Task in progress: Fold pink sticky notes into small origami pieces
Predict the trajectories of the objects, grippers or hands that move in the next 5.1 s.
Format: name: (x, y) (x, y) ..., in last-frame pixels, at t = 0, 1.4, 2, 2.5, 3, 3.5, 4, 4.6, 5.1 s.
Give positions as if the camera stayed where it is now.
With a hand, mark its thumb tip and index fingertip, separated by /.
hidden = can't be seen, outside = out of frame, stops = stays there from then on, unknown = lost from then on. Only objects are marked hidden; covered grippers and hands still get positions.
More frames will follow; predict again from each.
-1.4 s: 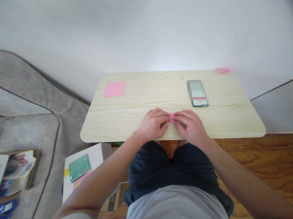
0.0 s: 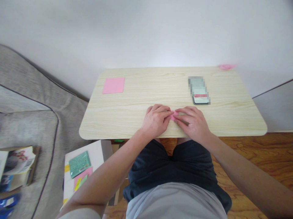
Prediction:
folded pink sticky note: (174, 115) (175, 123) (175, 124) (176, 124) (176, 125) (175, 125) (175, 126) (175, 127) (176, 136)
left hand: (171, 116)/(175, 114) (173, 126)/(174, 120) (171, 124)/(171, 125) (174, 123)/(173, 123) (175, 126)/(175, 127) (174, 124)/(173, 124) (174, 121)/(169, 124) (170, 123)/(174, 121) (170, 141)/(176, 133)
right hand: (176, 120)/(173, 118) (180, 126)/(176, 122) (180, 124)/(177, 123) (178, 121)/(178, 122) (179, 125)/(178, 125) (177, 123)/(178, 124) (176, 120)/(181, 124) (180, 122)/(177, 122) (181, 141)/(177, 134)

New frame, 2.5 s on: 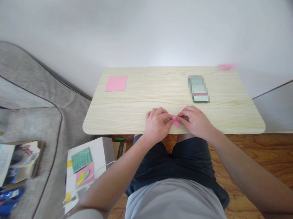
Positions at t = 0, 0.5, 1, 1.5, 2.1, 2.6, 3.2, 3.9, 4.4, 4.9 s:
folded pink sticky note: (175, 121) (175, 122) (175, 122) (175, 122) (174, 123) (175, 132) (176, 115) (178, 112) (177, 114) (178, 114)
left hand: (173, 120)/(173, 119) (174, 122)/(174, 123) (173, 120)/(173, 121) (173, 118)/(169, 121) (170, 120)/(174, 118) (170, 136)/(175, 129) (173, 116)/(175, 116) (179, 111)/(175, 109) (176, 111)/(174, 110) (179, 113)/(174, 112)
right hand: (177, 118)/(178, 119) (179, 122)/(178, 122) (177, 119)/(177, 121) (175, 117)/(180, 121) (179, 119)/(177, 119) (180, 137)/(176, 130) (178, 116)/(177, 114) (178, 111)/(179, 111) (179, 112)/(180, 111) (180, 113)/(179, 111)

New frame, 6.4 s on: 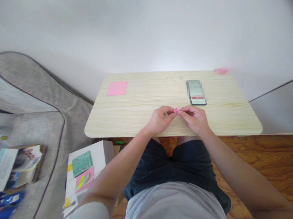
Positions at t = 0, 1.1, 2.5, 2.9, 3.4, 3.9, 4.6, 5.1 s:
folded pink sticky note: (177, 111) (165, 85) (165, 86) (164, 85) (166, 88) (166, 87) (167, 90) (167, 90)
left hand: (177, 114)/(177, 113) (166, 86)/(167, 90) (163, 88)/(164, 88) (165, 88)/(165, 85) (166, 87)/(166, 88) (165, 86)/(162, 88) (166, 88)/(163, 90) (167, 88)/(165, 90)
right hand: (178, 113)/(178, 112) (165, 84)/(167, 90) (166, 87)/(165, 87) (166, 86)/(164, 87) (167, 87)/(167, 89) (165, 90)/(167, 85) (167, 89)/(167, 90) (166, 89)/(168, 89)

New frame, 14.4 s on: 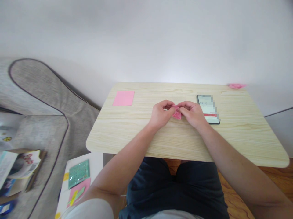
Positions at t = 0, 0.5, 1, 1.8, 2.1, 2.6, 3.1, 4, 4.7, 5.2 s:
right hand: (177, 109)/(177, 107) (180, 107)/(179, 105) (179, 108)/(177, 110) (177, 107)/(176, 109) (178, 108)/(176, 110) (177, 108)/(176, 111) (176, 108)/(178, 110) (179, 108)/(180, 112) stops

